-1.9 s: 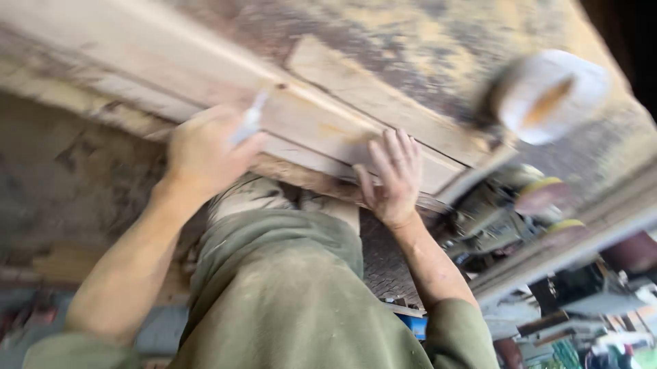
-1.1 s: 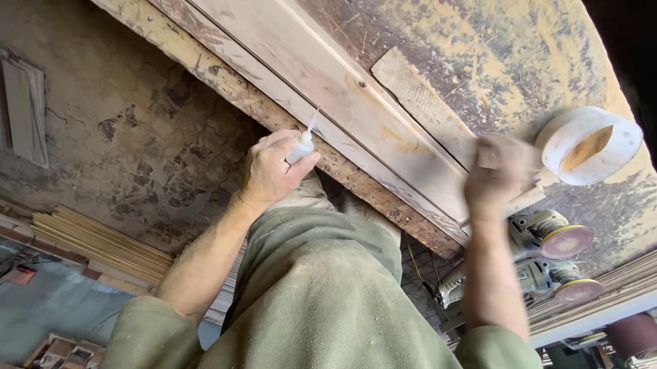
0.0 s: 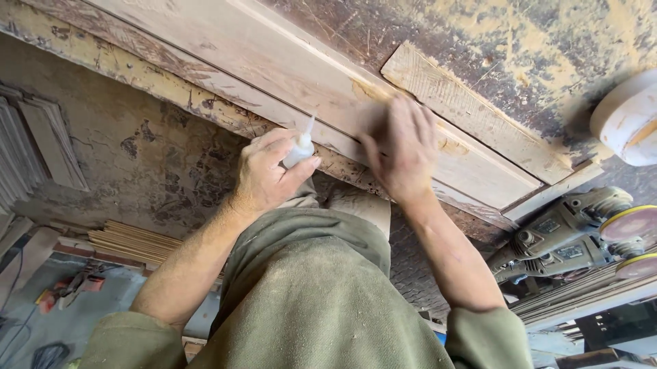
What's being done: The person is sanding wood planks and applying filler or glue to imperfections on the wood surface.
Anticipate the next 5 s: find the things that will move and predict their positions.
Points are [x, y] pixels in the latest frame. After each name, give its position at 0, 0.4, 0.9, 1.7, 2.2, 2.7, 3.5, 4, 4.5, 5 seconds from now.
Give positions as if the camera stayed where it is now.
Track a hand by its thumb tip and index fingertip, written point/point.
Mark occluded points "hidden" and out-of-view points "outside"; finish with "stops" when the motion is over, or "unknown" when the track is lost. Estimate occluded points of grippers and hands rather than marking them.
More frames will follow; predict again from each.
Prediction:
small white glue bottle with nozzle: [300, 151] [303, 138] [348, 133] [350, 130] [386, 174] [422, 221] [109, 63] outside outside outside
left hand: [318, 157]/[302, 155] [319, 142]/[304, 142] [355, 140]/[340, 142] [359, 141]/[336, 143] [396, 187]/[392, 170] [425, 231]/[417, 214] [125, 72]/[117, 64] outside outside outside
right hand: [357, 132]/[388, 100] [301, 133]/[314, 87] [389, 181]/[449, 153] [383, 180]/[440, 150] [399, 185]/[455, 155] [610, 170]/[601, 170] [449, 75]/[462, 65] outside outside [144, 35]/outside

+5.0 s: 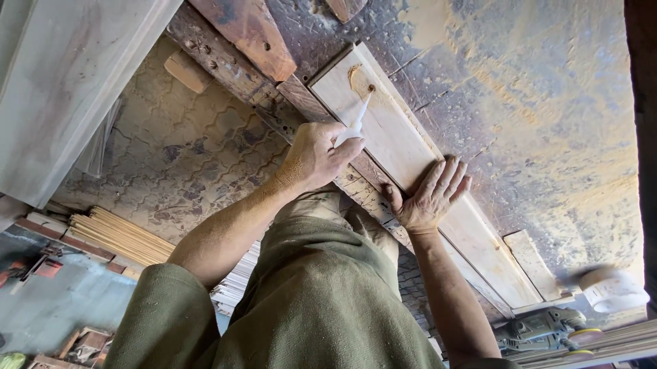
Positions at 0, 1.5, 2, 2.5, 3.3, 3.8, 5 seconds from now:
small white glue bottle with nozzle: [350, 134] [373, 226] [416, 236] [416, 238] [413, 221] [364, 214] [483, 290]
left hand: [366, 137]/[337, 156] [380, 234]/[376, 236] [428, 242]/[408, 247] [422, 245]/[409, 251] [421, 227]/[412, 229] [378, 225]/[370, 218] [479, 298]/[485, 285]
right hand: [384, 184]/[441, 159] [623, 303]/[623, 297] unknown

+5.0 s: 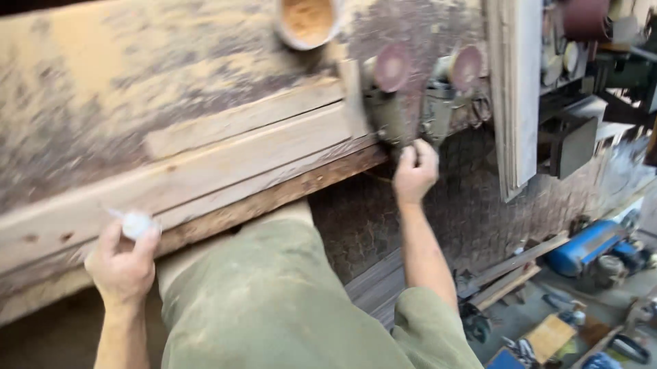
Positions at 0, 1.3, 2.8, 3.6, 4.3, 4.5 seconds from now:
small white glue bottle with nozzle: [137, 224] [121, 290] outside outside outside outside
round sandpaper disc: hidden [312, 139] outside outside [23, 233] [24, 233]
left hand: [150, 231]/[136, 217] [141, 287]/[124, 285] outside outside outside outside
right hand: [410, 151]/[416, 143] [287, 148]/[320, 129] outside outside [40, 247]/[5, 231] [37, 247]/[7, 230]

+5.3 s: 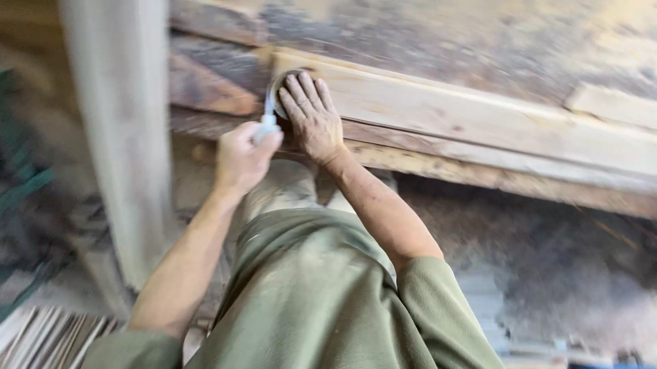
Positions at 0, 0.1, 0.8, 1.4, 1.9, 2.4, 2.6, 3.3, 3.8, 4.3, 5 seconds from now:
small white glue bottle with nozzle: [266, 128] [276, 135] [425, 147] [435, 150] [449, 163] [530, 175] outside outside outside stops
olive angle grinder with sanding pad: outside outside outside outside outside outside outside outside outside outside [631, 263]
round sandpaper disc: [294, 91] [356, 106] [496, 235] [510, 224] [511, 237] outside outside outside hidden hidden hidden
left hand: [278, 136]/[269, 141] [288, 141]/[276, 150] [433, 151]/[414, 151] [437, 153]/[420, 158] [443, 168]/[429, 171] [525, 179]/[503, 171] [641, 213]/[639, 191] outside [614, 247]/[604, 237] [603, 337]/[597, 325] [559, 294]/[540, 275]
right hand: [292, 110]/[279, 87] [366, 116]/[344, 92] [487, 240]/[488, 231] [504, 229]/[504, 224] [503, 244]/[501, 237] outside outside outside outside outside [611, 273]/[608, 253]

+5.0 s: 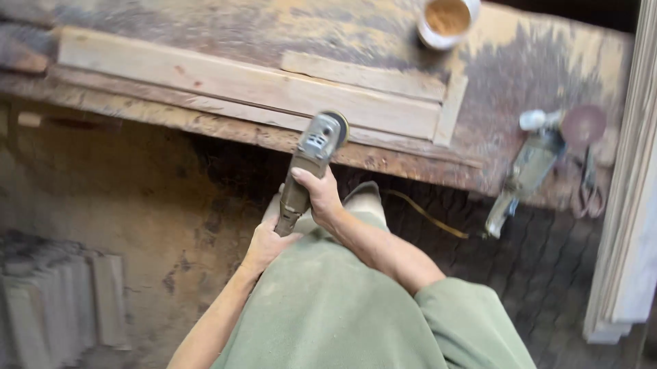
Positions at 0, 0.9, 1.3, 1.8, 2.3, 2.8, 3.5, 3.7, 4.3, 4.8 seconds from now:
olive angle grinder with sanding pad: [310, 164] [351, 118] [376, 113] [283, 97] [257, 98] [420, 127] [125, 76] [28, 61] [42, 58] [264, 101]
left hand: [307, 238]/[296, 223] [342, 148]/[335, 153] [374, 132]/[352, 141] [281, 137]/[277, 137] [253, 131]/[254, 146] [404, 147]/[390, 147] [126, 113]/[138, 124] [41, 100]/[63, 113] [47, 97]/[66, 110] [250, 122]/[257, 131]
right hand: [291, 173]/[304, 164] [329, 137]/[337, 129] [371, 134]/[369, 127] [275, 126]/[280, 122] [242, 120]/[254, 114] [411, 145]/[403, 141] [129, 100]/[138, 94] [27, 85]/[41, 78] [32, 80]/[57, 78] [281, 121]/[276, 124]

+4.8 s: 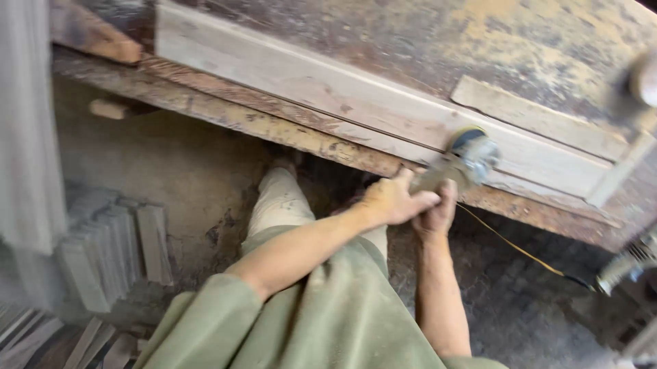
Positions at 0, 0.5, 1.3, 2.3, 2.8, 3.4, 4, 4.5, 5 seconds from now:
olive angle grinder with sanding pad: [455, 169] [427, 169] [236, 105] [341, 151] [327, 149] [210, 108] [243, 133] [166, 82] [443, 186]
left hand: [438, 197]/[414, 181] [370, 225]/[369, 199] [225, 176]/[222, 189] [321, 209]/[311, 216] [301, 204]/[284, 216] [200, 178]/[204, 199] [224, 204]/[224, 212] [180, 162]/[199, 185] [407, 235]/[389, 236]
right hand: [449, 178]/[436, 173] [427, 172]/[417, 169] [212, 129]/[224, 117] [323, 168]/[332, 154] [316, 165]/[323, 151] [186, 134]/[195, 118] [214, 157]/[221, 144] [132, 111]/[160, 95] [423, 196]/[424, 177]

